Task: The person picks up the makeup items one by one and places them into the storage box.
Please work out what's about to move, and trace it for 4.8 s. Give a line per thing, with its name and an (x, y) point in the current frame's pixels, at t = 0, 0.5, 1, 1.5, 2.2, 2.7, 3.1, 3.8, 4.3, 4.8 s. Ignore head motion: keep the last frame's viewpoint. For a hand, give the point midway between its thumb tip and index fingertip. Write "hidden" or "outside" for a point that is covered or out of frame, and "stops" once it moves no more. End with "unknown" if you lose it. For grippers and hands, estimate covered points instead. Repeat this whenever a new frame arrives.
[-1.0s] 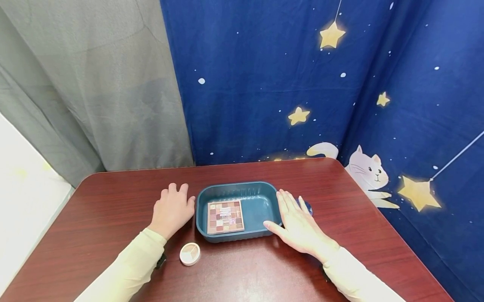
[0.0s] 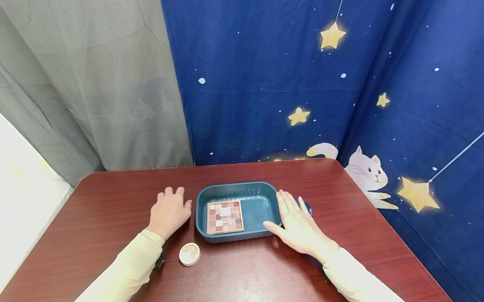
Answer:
left hand: (181, 197) (181, 199) (181, 202) (181, 204) (180, 206) (179, 208) (178, 208) (177, 206) (178, 203) (178, 201)

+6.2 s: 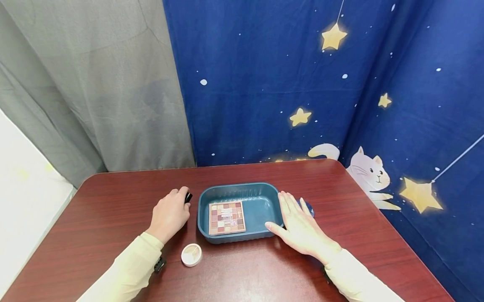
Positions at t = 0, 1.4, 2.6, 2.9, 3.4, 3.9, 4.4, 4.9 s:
black makeup tube: (188, 198) (193, 195) (199, 194) (201, 194) (205, 196) (209, 197) (214, 199) (218, 203)
left hand: (183, 198) (190, 194) (197, 193) (200, 193) (205, 194) (210, 195) (214, 197) (220, 202)

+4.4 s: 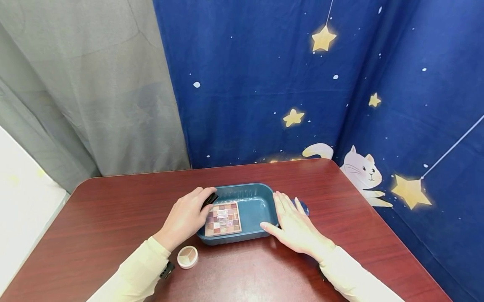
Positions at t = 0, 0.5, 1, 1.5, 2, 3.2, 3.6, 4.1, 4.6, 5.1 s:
black makeup tube: (209, 200) (213, 204) (216, 207) (217, 209) (218, 213) (220, 222) (221, 223) (222, 226) stops
left hand: (210, 198) (216, 203) (217, 205) (218, 211) (218, 214) (218, 225) (219, 227) (219, 230) stops

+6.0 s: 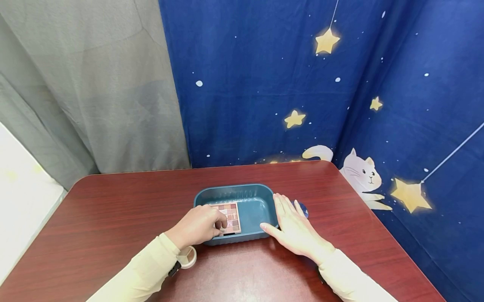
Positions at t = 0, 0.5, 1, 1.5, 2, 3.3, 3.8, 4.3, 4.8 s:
left hand: (218, 233) (219, 230) (220, 227) (218, 223) (217, 220) (213, 217) (207, 218) (202, 220) (194, 224)

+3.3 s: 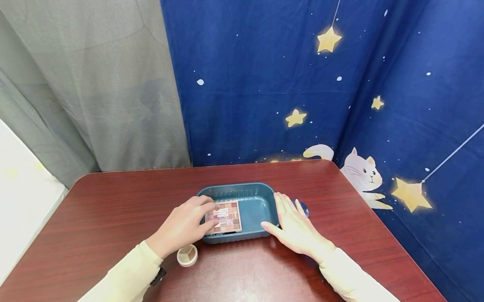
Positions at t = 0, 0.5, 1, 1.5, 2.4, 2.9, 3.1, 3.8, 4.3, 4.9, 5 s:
left hand: (214, 215) (208, 217) (203, 218) (195, 223) (187, 226) (187, 234) (188, 237) (192, 249) (190, 257) stops

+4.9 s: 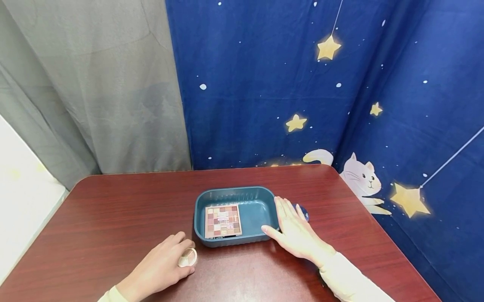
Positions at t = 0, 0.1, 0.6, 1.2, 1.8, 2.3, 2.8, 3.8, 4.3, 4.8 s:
round white concealer pot: (188, 258) (187, 258) (188, 258) (187, 254) (182, 245) (182, 240) (184, 232) (186, 224) (196, 218) (204, 214)
left hand: (188, 262) (188, 262) (189, 262) (188, 257) (184, 250) (184, 243) (185, 235) (186, 226) (197, 221) (204, 216)

